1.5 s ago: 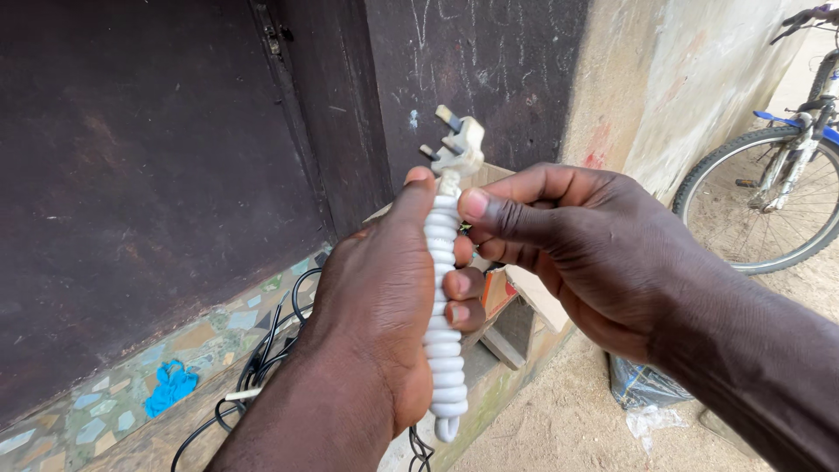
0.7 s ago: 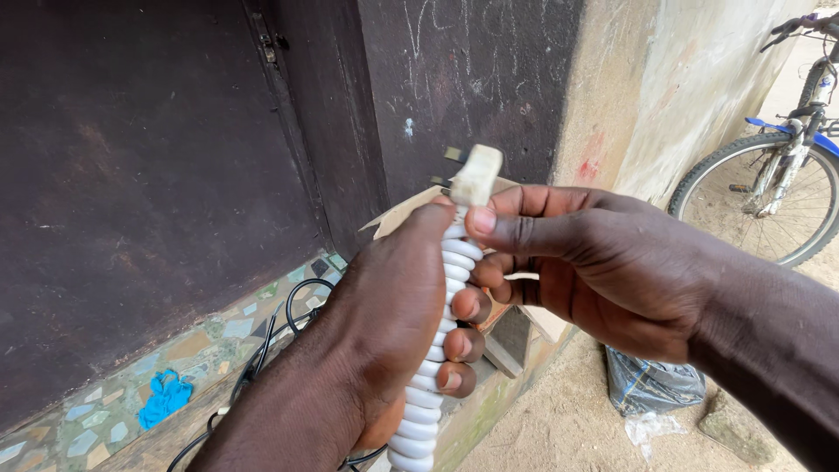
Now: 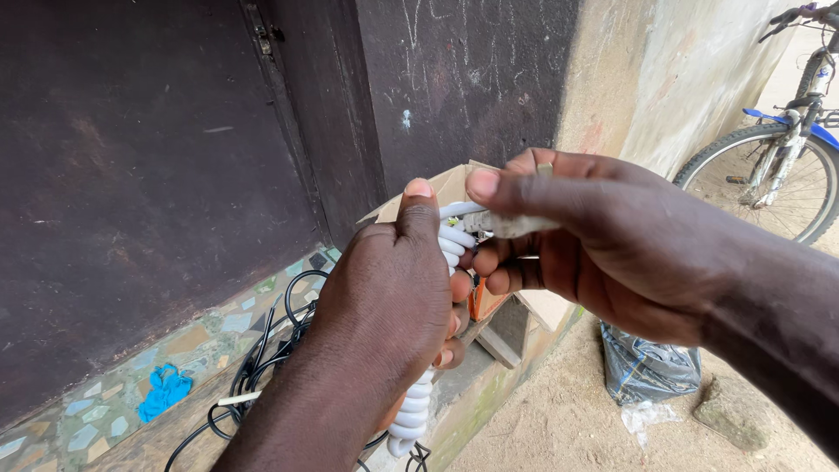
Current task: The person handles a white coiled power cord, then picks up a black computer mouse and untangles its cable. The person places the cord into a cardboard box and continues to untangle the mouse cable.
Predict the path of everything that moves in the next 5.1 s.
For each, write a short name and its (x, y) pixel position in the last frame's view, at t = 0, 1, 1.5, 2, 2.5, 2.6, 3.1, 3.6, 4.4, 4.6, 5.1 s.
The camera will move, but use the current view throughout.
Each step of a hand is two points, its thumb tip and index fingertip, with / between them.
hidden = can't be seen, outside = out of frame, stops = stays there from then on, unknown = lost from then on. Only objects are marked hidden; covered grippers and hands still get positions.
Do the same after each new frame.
white coiled power cord with plug: (450, 262) (497, 265) (541, 302) (501, 300) (495, 297) (501, 303) (497, 301) (504, 265) (516, 348) (532, 347) (601, 354)
left hand: (412, 190)/(455, 272) (477, 205)/(480, 314) (485, 294)/(483, 324) (518, 306)/(498, 309) (504, 322)/(489, 301) (509, 327)/(498, 303) (545, 293)/(507, 255) (534, 245)/(510, 282) (519, 273)/(536, 328) (538, 281)/(546, 329) (643, 293)/(614, 345)
right hand: (486, 190)/(482, 220) (521, 211)/(502, 256) (491, 276)/(510, 305) (515, 294)/(507, 307) (512, 298)/(512, 317) (518, 265)/(508, 295) (535, 270)/(515, 282) (545, 246)/(529, 257) (560, 254)/(528, 266) (561, 269)/(529, 262) (608, 277)/(570, 290)

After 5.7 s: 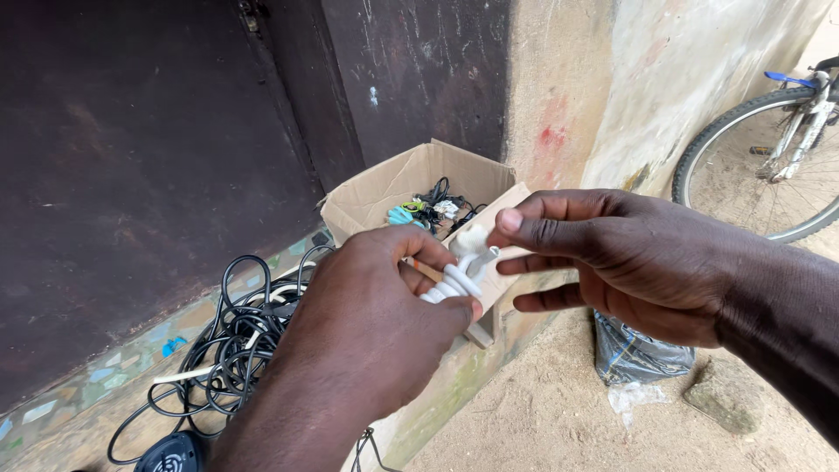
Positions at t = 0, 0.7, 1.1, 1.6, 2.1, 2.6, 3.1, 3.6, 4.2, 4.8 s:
white coiled power cord with plug: (452, 282) (343, 207) (319, 226) (399, 202) (418, 239) (415, 244) (467, 219) (454, 229) (447, 221) (440, 220)
left hand: (483, 310)/(448, 274) (356, 228)/(339, 216) (344, 142)/(351, 189) (408, 138)/(422, 183) (402, 218)/(409, 229) (416, 221)/(416, 222) (450, 253)/(440, 238) (436, 251)/(437, 254) (438, 240)/(434, 238) (331, 223)/(341, 227)
right hand: (513, 216)/(494, 244) (380, 232)/(384, 235) (377, 170)/(385, 185) (437, 145)/(443, 172) (460, 176)/(465, 188) (455, 208)/(460, 216) (478, 210)/(477, 209) (467, 227)/(451, 222) (462, 229)/(458, 224) (395, 221)/(410, 233)

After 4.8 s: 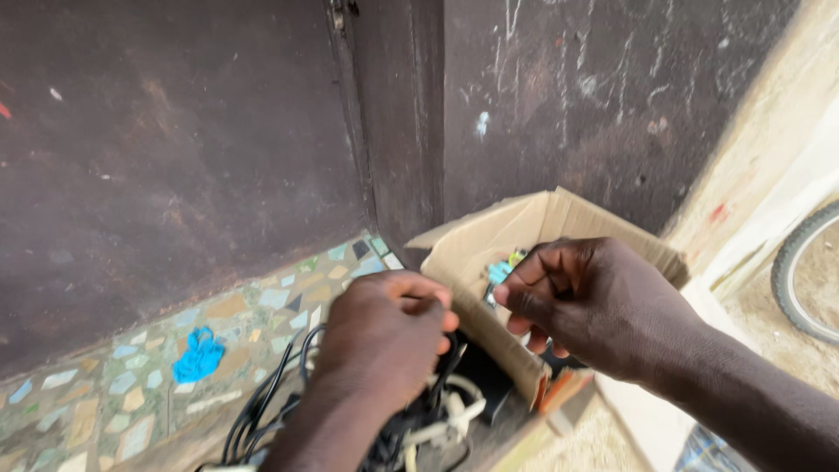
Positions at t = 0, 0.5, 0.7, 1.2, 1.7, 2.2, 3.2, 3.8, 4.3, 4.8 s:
left hand: (439, 299)/(447, 302) (281, 420)/(297, 403) (302, 441)/(315, 435) outside/(346, 463) (290, 446)/(322, 397) outside (189, 402)/outside (159, 392)/(197, 467) outside outside
right hand: (517, 302)/(530, 318) (455, 354)/(448, 344) (449, 400)/(445, 393) outside (349, 401)/(352, 358) (320, 464)/(330, 468) outside (310, 394)/(298, 373) outside outside

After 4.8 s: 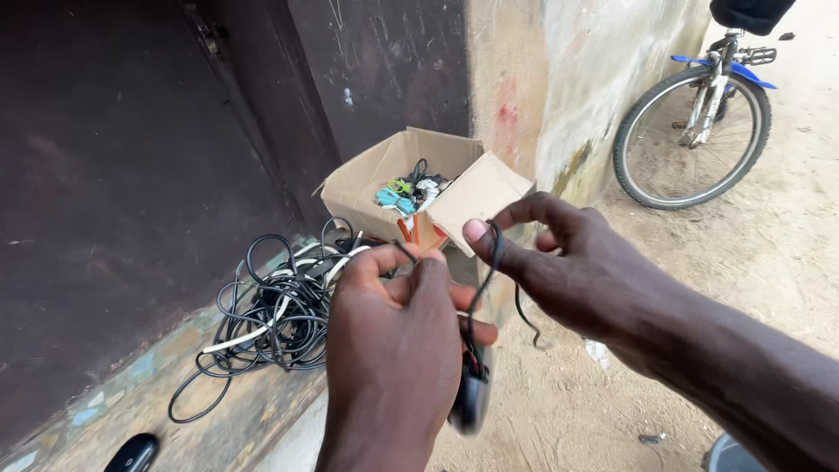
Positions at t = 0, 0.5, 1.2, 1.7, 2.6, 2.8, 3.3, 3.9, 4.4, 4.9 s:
dark gray-black mouse with cable: (469, 393) (446, 343) (362, 357) (378, 395) (308, 312) (284, 299) (302, 271) (349, 195) (302, 224) (288, 223)
left hand: (440, 240)/(429, 256) (418, 206)/(435, 235) (349, 209)/(386, 231) (351, 236)/(370, 243) (336, 197)/(363, 218) (334, 188)/(362, 208) (323, 162)/(348, 192) (298, 102)/(298, 113) (270, 144)/(271, 184) (313, 233)/(307, 246)
right hand: (463, 227)/(498, 240) (495, 159)/(477, 181) (409, 297)/(399, 310) (413, 291)/(402, 303) (368, 144)/(351, 130) (355, 167)/(341, 126) (374, 112)/(357, 129) (346, 117)/(333, 126) (317, 72)/(300, 88) (315, 39)/(295, 46)

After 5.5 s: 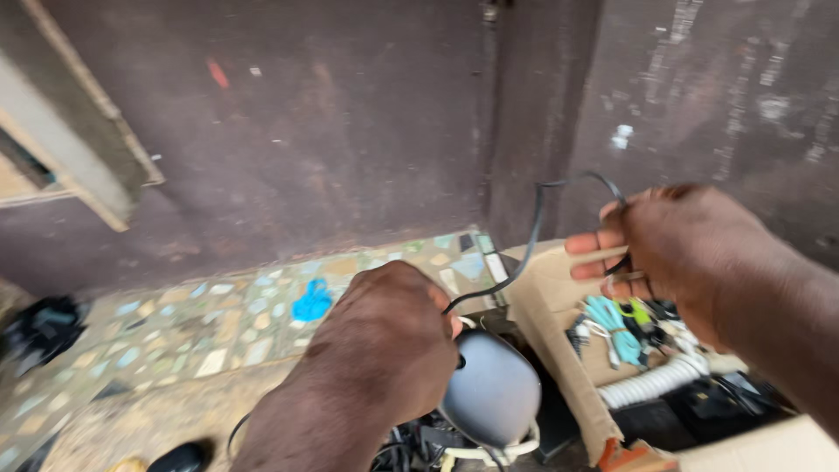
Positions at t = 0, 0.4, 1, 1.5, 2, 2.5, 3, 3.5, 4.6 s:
dark gray-black mouse with cable: (489, 389) (439, 390) (452, 379) (495, 371) (477, 365) (499, 367) (499, 347) hidden (470, 357)
left hand: (443, 334)/(427, 338) (409, 353)/(394, 322) (416, 357)/(423, 334) (453, 350)/(419, 333) (445, 336)/(447, 337) (457, 316)/(449, 317) (458, 285)/(456, 310) (443, 296)/(434, 318) (450, 300)/(448, 309)
right hand: (625, 206)/(607, 231) (486, 295)/(468, 261) (466, 255)/(458, 271) (454, 277)/(462, 286) (480, 287)/(484, 289) (490, 278)/(487, 287) (489, 253)/(468, 265) (462, 274)/(461, 273) (490, 272)/(492, 294)

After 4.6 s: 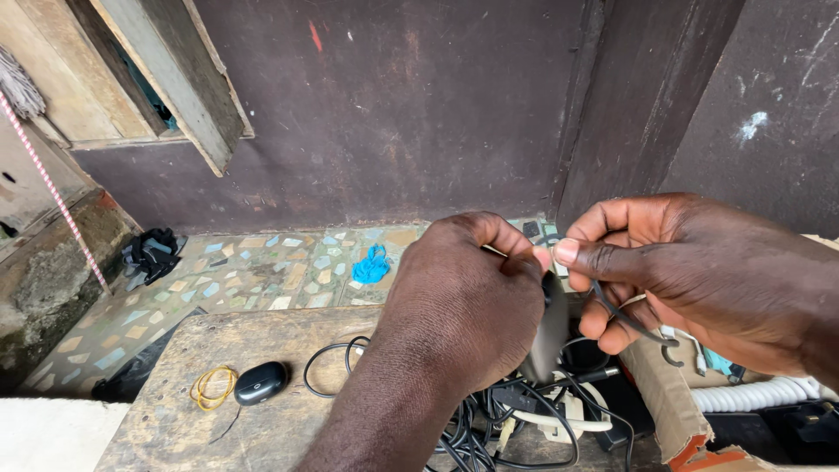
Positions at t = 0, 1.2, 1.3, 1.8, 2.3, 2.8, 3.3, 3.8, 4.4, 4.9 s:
dark gray-black mouse with cable: (547, 330) (542, 334) (520, 316) (558, 368) (559, 418) (563, 376) (566, 377) (555, 377) (521, 438) (533, 380)
left hand: (539, 268)/(534, 277) (504, 258)/(513, 247) (488, 242)/(491, 239) (531, 289)/(533, 292) (547, 271)/(564, 306) (539, 263)/(545, 286) (570, 268)/(563, 306) (548, 258)/(571, 283) (583, 353)/(558, 346) (530, 287)/(541, 312)
right hand: (576, 250)/(573, 274) (545, 269)/(549, 277) (532, 315)/(539, 305) (578, 273)/(574, 247) (571, 252)/(571, 261) (578, 245)/(567, 250) (595, 236)/(584, 238) (586, 230)/(553, 211) (595, 313)/(609, 314) (569, 282)/(577, 297)

